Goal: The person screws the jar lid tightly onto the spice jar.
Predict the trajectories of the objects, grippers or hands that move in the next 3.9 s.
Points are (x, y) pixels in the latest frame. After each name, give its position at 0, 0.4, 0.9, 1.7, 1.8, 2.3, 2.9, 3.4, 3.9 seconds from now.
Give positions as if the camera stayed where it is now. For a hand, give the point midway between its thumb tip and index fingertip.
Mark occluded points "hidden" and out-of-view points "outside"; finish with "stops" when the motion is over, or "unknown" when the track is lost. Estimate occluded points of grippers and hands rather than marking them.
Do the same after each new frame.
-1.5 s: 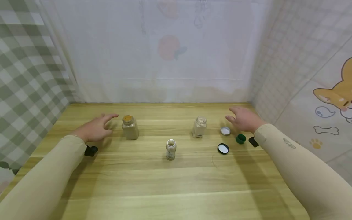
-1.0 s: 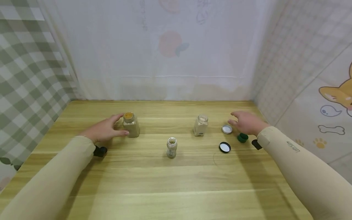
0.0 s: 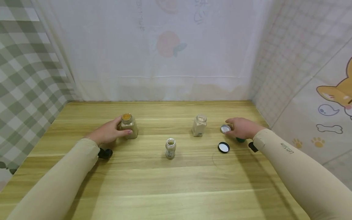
silver metal jar lid: (225, 129) (226, 129) (226, 129) (225, 129) (225, 129) (225, 126) (223, 116) (215, 110) (204, 107)
right hand: (229, 128) (229, 129) (229, 131) (229, 131) (229, 131) (229, 127) (227, 119) (219, 113) (208, 110)

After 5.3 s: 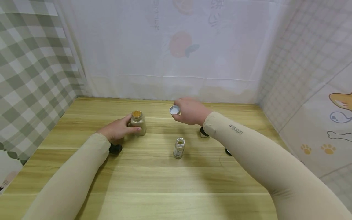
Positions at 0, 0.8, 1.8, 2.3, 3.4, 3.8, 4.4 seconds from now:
silver metal jar lid: (175, 111) (158, 111) (148, 115) (147, 114) (145, 110) (141, 110) (138, 111)
right hand: (178, 113) (161, 115) (151, 119) (149, 117) (145, 115) (142, 115) (139, 116)

